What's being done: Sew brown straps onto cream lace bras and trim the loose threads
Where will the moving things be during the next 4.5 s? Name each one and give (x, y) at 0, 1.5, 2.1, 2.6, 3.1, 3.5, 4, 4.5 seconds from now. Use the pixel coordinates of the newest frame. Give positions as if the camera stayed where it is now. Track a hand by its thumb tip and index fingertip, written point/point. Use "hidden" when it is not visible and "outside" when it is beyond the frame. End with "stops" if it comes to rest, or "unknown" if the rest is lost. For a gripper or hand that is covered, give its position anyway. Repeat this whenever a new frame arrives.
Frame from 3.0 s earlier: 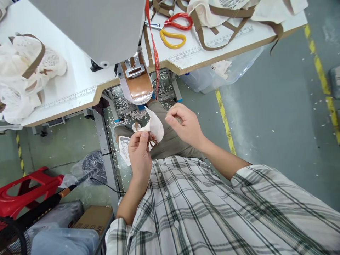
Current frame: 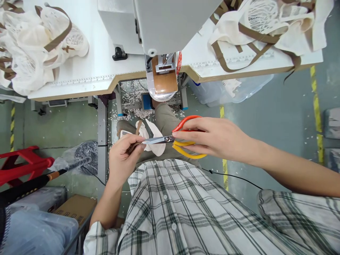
red and yellow scissors: (178, 138) (191, 136) (187, 145) (207, 104) (208, 55) (211, 56) stops
cream lace bra with brown straps: (149, 138) (148, 136) (141, 143) (142, 143) (144, 141) (143, 144) (136, 147) (149, 140)
left hand: (143, 145)/(145, 141) (142, 147)/(144, 145) (139, 152)/(144, 153) (169, 156)/(173, 153) (118, 146)/(120, 146) (118, 149)/(121, 148) (98, 160)/(95, 159) (110, 158)/(104, 153)
right hand: (185, 145)/(173, 138) (194, 139)/(186, 130) (193, 146)/(187, 142) (203, 108)/(202, 96) (196, 65)/(209, 48) (168, 129)/(170, 119) (175, 124)/(181, 123) unknown

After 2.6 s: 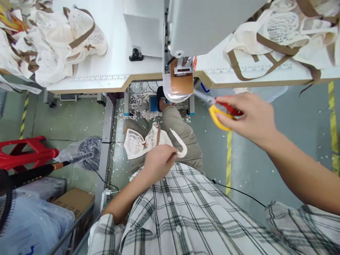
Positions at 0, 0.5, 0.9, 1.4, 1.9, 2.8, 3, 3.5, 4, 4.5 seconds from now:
red and yellow scissors: (219, 108) (220, 61) (223, 63) stops
cream lace bra with brown straps: (149, 142) (150, 140) (148, 144) (142, 145) (156, 140) (158, 138) (156, 138) (156, 139) (155, 138) (155, 133)
left hand: (176, 156)/(181, 153) (124, 143)/(126, 143) (123, 146)/(125, 146) (104, 154)/(101, 153) (115, 154)/(110, 148) (139, 127)/(141, 125) (139, 128)/(141, 127) (138, 131)/(140, 129) (146, 134)/(146, 136) (145, 138)/(144, 137)
right hand: (216, 111)/(216, 100) (212, 69)/(226, 53) (176, 130)/(177, 121) (183, 127)/(189, 126) unknown

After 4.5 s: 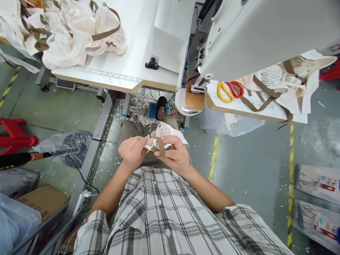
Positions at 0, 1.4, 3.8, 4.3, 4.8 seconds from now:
cream lace bra with brown straps: (161, 138) hidden outside hidden (65, 83)
right hand: (158, 155)/(153, 156) (157, 139)/(155, 142) unknown

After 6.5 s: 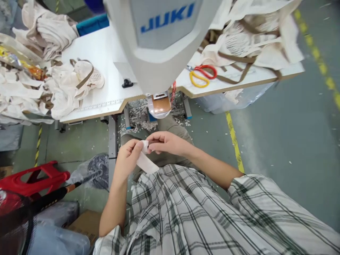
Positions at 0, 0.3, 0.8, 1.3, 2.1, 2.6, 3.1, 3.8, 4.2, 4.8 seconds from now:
cream lace bra with brown straps: (144, 157) (160, 149) hidden (245, 20) (236, 38) stops
cream lace bra with brown straps: (74, 84) (74, 84) (74, 84) (74, 84) (65, 92) outside outside (59, 130) (68, 128) (91, 165)
cream lace bra with brown straps: (96, 78) (96, 78) (96, 78) (96, 78) (96, 78) (96, 78) (96, 78) (96, 78) (96, 78) (94, 89)
left hand: (139, 145)/(141, 153) (146, 135)/(148, 132) unknown
right hand: (146, 150)/(142, 146) (163, 164)/(166, 156) unknown

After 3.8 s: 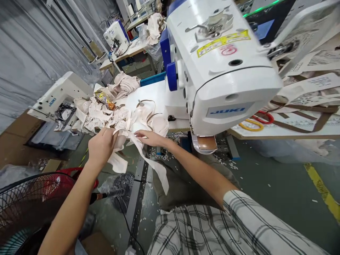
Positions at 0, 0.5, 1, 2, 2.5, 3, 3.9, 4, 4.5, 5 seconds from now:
cream lace bra with brown straps: (127, 142) (131, 141) (140, 175) (177, 165) (183, 153) (183, 155) (196, 185) (196, 184) (196, 187) (196, 189)
left hand: (118, 133)/(114, 134) (120, 142)/(119, 142) (142, 164)/(136, 171) (125, 167)/(125, 168) (127, 152)/(131, 154) (128, 150)/(129, 153) (175, 175)/(174, 175) (179, 172)/(178, 174) (173, 171)/(169, 172) (174, 176)/(172, 172)
right hand: (138, 139)/(133, 135) (143, 140)/(141, 133) (156, 103)/(154, 101) (221, 155)/(235, 163) (251, 154)/(263, 157) (253, 151)/(257, 152) (204, 170)/(208, 169) (204, 167)/(206, 168) (215, 176)/(217, 169) (222, 174)/(222, 178)

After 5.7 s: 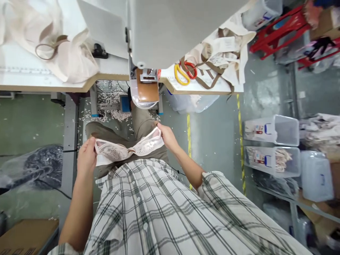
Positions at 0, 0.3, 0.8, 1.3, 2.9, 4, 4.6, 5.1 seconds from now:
cream lace bra with brown straps: (130, 151) (131, 151) (130, 145) (136, 143) (135, 140) (123, 139) (132, 134) (131, 134)
left hand: (95, 137)/(98, 144) (96, 136)/(98, 142) (145, 151)/(146, 139) (141, 151)/(144, 156) (107, 166)/(98, 153) (40, 153)/(44, 160) (62, 150)/(64, 157) (79, 157)/(77, 154)
right hand: (157, 122)/(154, 138) (158, 123)/(154, 140) (143, 149)/(144, 150) (150, 140)/(154, 144) (160, 142)/(161, 128) (192, 117)/(192, 123) (185, 115)/(180, 118) (186, 119)/(188, 127)

